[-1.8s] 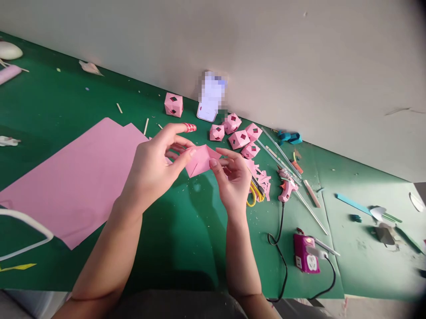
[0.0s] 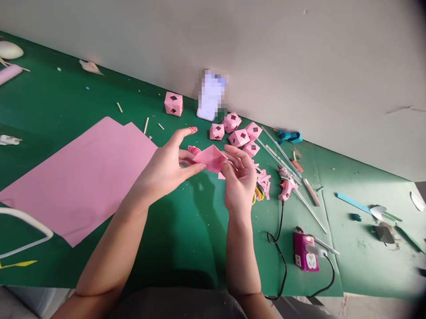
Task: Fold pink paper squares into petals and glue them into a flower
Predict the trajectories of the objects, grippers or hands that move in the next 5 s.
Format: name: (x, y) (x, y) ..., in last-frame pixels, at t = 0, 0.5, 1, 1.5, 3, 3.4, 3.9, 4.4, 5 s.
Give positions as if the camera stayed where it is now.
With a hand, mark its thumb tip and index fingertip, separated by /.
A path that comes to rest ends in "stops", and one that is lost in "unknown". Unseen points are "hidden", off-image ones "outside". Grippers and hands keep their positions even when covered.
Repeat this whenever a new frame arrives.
pink paper square folded into a petal: (211, 159) (208, 160) (212, 162) (201, 158) (213, 167) (212, 165) (208, 168) (206, 171) (209, 159)
left hand: (210, 165)/(199, 132) (201, 165)/(198, 132) (203, 172)/(204, 141) (199, 151)/(171, 112) (210, 165)/(202, 127) (212, 162)/(202, 127) (208, 161)/(200, 129) (208, 158)/(198, 126) (205, 157)/(194, 122)
right hand: (222, 157)/(225, 148) (223, 158)/(223, 150) (225, 160)/(229, 149) (212, 162)/(209, 158) (209, 170)/(212, 156) (210, 164)/(209, 160) (208, 165)/(205, 165) (205, 167)/(203, 167) (217, 159)/(232, 139)

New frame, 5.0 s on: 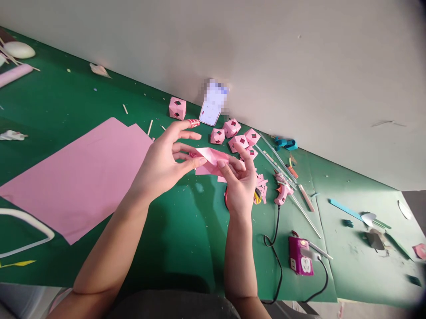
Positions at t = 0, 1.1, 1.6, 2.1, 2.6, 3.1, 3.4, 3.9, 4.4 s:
pink paper square folded into a petal: (212, 161) (205, 162) (201, 166) (200, 164) (200, 165) (202, 167) (200, 168) (206, 169) (200, 168)
left hand: (209, 159)/(199, 127) (205, 157)/(210, 134) (204, 159)/(202, 138) (207, 158)/(204, 145) (206, 156)/(205, 137) (207, 159)/(208, 142) (205, 159)/(208, 145) (208, 164)/(212, 146) (200, 163)/(209, 144)
right hand: (219, 161)/(233, 143) (206, 165)/(207, 163) (211, 162)/(205, 160) (211, 162)/(205, 160) (211, 162)/(208, 161) (214, 164)/(212, 163) (204, 165)/(205, 165) (210, 161)/(209, 163) (204, 164)/(204, 167)

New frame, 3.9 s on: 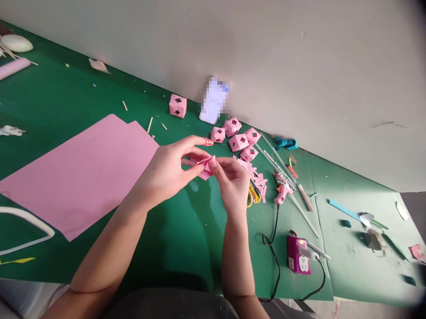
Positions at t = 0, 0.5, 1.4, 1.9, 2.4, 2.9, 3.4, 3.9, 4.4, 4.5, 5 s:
pink paper square folded into a petal: (206, 167) (200, 167) (198, 169) (196, 171) (194, 167) (195, 172) (194, 169) (190, 150) (208, 163) stops
left hand: (209, 162)/(213, 144) (200, 162)/(209, 143) (200, 168)/(208, 153) (194, 173)/(207, 158) (192, 169)/(202, 156) (193, 167)/(203, 155) (197, 163)/(203, 147) (191, 146)/(193, 126) (210, 159)/(211, 143) (210, 159)/(211, 144) (208, 166)/(216, 149)
right hand: (210, 160)/(209, 162) (204, 163)/(204, 165) (205, 166)/(205, 176) (200, 170)/(204, 184) (196, 173)/(203, 186) (193, 178)/(197, 188) (193, 173)/(194, 185) (212, 160)/(206, 161) (210, 161)/(207, 163) (211, 160)/(209, 163) (209, 163)/(211, 165)

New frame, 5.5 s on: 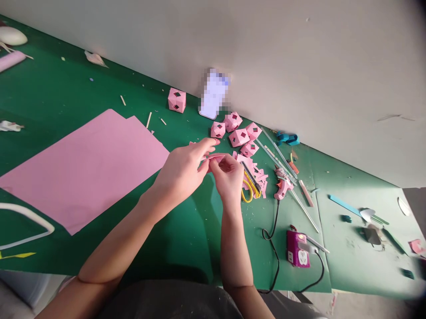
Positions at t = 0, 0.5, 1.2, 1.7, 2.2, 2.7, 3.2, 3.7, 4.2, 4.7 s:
pink paper square folded into a petal: (212, 159) (208, 166) (205, 175) (208, 165) (211, 154) (215, 162) (210, 159) (208, 161) (213, 155) (213, 164)
left hand: (206, 160)/(218, 145) (207, 159)/(214, 143) (210, 161)/(218, 142) (204, 151)/(209, 126) (205, 147)/(205, 123) (212, 158)/(216, 136) (206, 153)/(211, 132) (207, 155)/(214, 139) (204, 149)/(207, 128) (206, 157)/(221, 140)
right hand: (212, 160)/(207, 161) (209, 155)/(206, 159) (214, 159)/(213, 162) (215, 154)/(209, 159) (211, 159)/(209, 153) (212, 158)/(214, 159) (208, 157)/(210, 152) (203, 159)/(204, 163) (208, 155)/(209, 159) (215, 160)/(213, 164)

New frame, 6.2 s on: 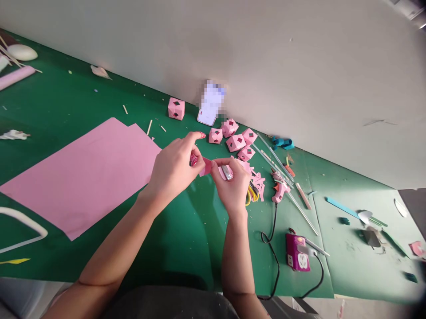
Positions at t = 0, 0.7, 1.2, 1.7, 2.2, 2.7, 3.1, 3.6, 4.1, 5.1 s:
pink paper square folded into a petal: (206, 167) (213, 154) (211, 164) (207, 162) (209, 157) (205, 160) (207, 169) (201, 158) (204, 163) (206, 164)
left hand: (197, 158)/(206, 140) (205, 153)/(206, 136) (206, 157)/(213, 145) (201, 153)/(209, 145) (210, 154)/(206, 133) (198, 153)/(205, 138) (204, 160)/(215, 149) (194, 151)/(201, 140) (202, 159)/(213, 149) (202, 153)/(205, 140)
right hand: (213, 161)/(211, 167) (222, 157)/(219, 162) (218, 160)/(215, 162) (221, 163)/(220, 164) (217, 156)/(216, 160) (200, 166)/(210, 154) (212, 162)/(210, 167) (223, 164)/(223, 168) (209, 161)/(208, 167) (211, 159)/(212, 161)

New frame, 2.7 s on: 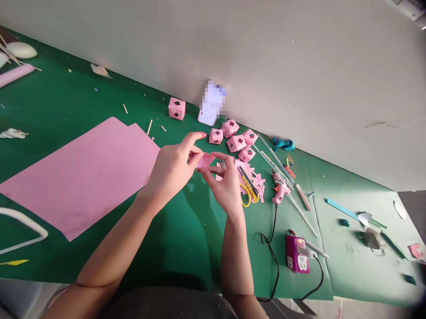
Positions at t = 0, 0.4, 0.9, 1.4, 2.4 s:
pink paper square folded into a petal: (206, 161) (208, 171) (202, 159) (205, 164) (207, 165)
left hand: (199, 154)/(206, 138) (205, 161)/(216, 151) (195, 152)/(201, 141) (203, 160)/(214, 150) (203, 154)/(206, 140)
right hand: (201, 167)/(210, 155) (213, 163)/(211, 169) (224, 165)/(224, 170) (210, 163)/(208, 168) (211, 160)/(212, 162)

